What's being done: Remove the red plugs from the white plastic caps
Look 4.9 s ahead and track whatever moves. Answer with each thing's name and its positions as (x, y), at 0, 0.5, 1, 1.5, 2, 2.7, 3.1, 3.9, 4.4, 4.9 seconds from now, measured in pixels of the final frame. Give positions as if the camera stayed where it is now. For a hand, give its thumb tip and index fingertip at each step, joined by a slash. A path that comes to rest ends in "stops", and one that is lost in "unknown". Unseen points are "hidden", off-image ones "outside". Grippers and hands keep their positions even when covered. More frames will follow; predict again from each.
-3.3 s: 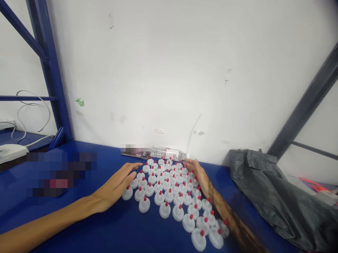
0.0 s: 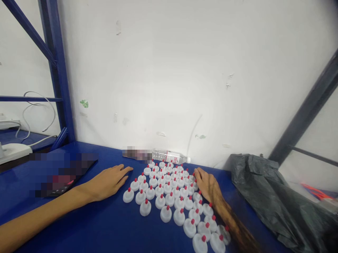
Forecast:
white plastic cap: (128, 197) (128, 197) (128, 197) (130, 197) (129, 198) (128, 192) (128, 189) hidden hidden hidden
small red plug: (129, 190) (129, 190) (129, 190) (129, 188) (128, 189) (125, 176) (127, 181) stops

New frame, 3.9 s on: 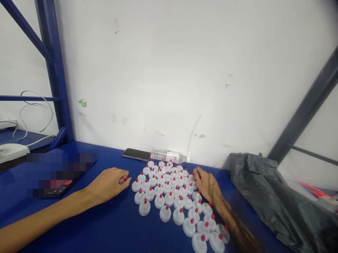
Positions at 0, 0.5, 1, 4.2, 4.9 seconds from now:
small red plug: (125, 179) (125, 181) (125, 181) (133, 184) hidden
left hand: (128, 179)/(119, 184) (128, 181)/(119, 186) (128, 181)/(118, 186) (130, 176)/(133, 186) unknown

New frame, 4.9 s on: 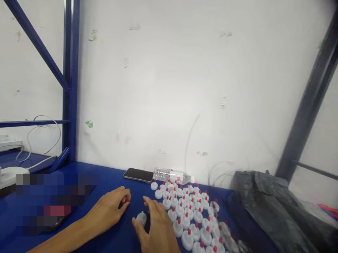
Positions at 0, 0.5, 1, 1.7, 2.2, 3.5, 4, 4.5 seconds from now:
white plastic cap: hidden hidden hidden (142, 217) (155, 196) (149, 212) stops
white plastic cap: hidden hidden hidden hidden hidden hidden (152, 204) (141, 210)
small red plug: hidden hidden (150, 199) (138, 202) (128, 204) (124, 202) stops

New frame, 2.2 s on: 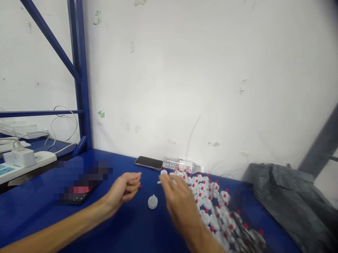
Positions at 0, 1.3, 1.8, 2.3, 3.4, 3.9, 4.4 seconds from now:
white plastic cap: (165, 182) (160, 196) stops
white plastic cap: hidden hidden (162, 189) (152, 194) (166, 190) stops
small red plug: hidden hidden (157, 182) hidden hidden (132, 182) (133, 183)
left hand: (140, 171)/(132, 182) (135, 187)/(139, 186) (139, 173)/(141, 178) (149, 186)/(139, 199) (129, 181)/(136, 180) (131, 185)/(135, 186) (132, 185)/(136, 187)
right hand: (171, 188)/(159, 176) (161, 184)/(162, 177) (161, 189)/(157, 185) (152, 196)/(145, 193) (174, 188)/(166, 181) (173, 186)/(172, 181) (173, 180)/(168, 177)

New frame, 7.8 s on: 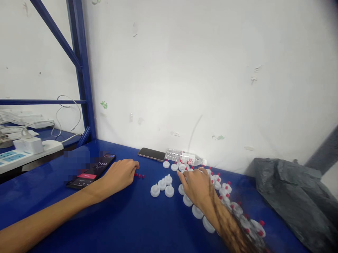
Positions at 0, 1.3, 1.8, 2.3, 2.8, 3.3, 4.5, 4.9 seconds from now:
white plastic cap: hidden (159, 183) (186, 166) (181, 174) (176, 183) stops
white plastic cap: hidden hidden hidden hidden hidden hidden (183, 167) (168, 176)
right hand: (179, 171)/(184, 180) (158, 186)/(150, 174) (185, 165)/(181, 157) (177, 172)/(176, 172) (180, 169)/(179, 172) (184, 170)/(182, 174) (183, 166)/(178, 162) (167, 179)/(161, 164)

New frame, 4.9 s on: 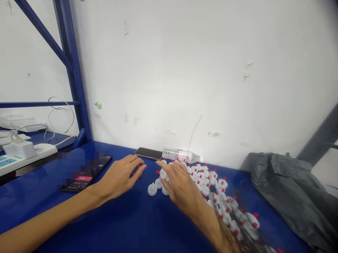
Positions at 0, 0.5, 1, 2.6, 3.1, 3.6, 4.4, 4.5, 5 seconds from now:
white plastic cap: (164, 175) (154, 181) (183, 161) (143, 207) stops
white plastic cap: hidden hidden hidden (187, 167) (159, 184) (151, 183) (159, 181) (156, 189) (151, 201)
small red plug: (157, 172) hidden hidden hidden hidden (124, 172) stops
left hand: (144, 168)/(143, 170) (147, 174)/(150, 182) (135, 152)/(126, 162) unknown
right hand: (164, 177)/(157, 163) (152, 185)/(145, 169) (183, 163)/(175, 155) (182, 164)/(182, 164) (158, 184)/(154, 183) (151, 188)/(148, 190) (156, 189)/(153, 187) (157, 192)/(152, 189) (150, 207)/(152, 205)

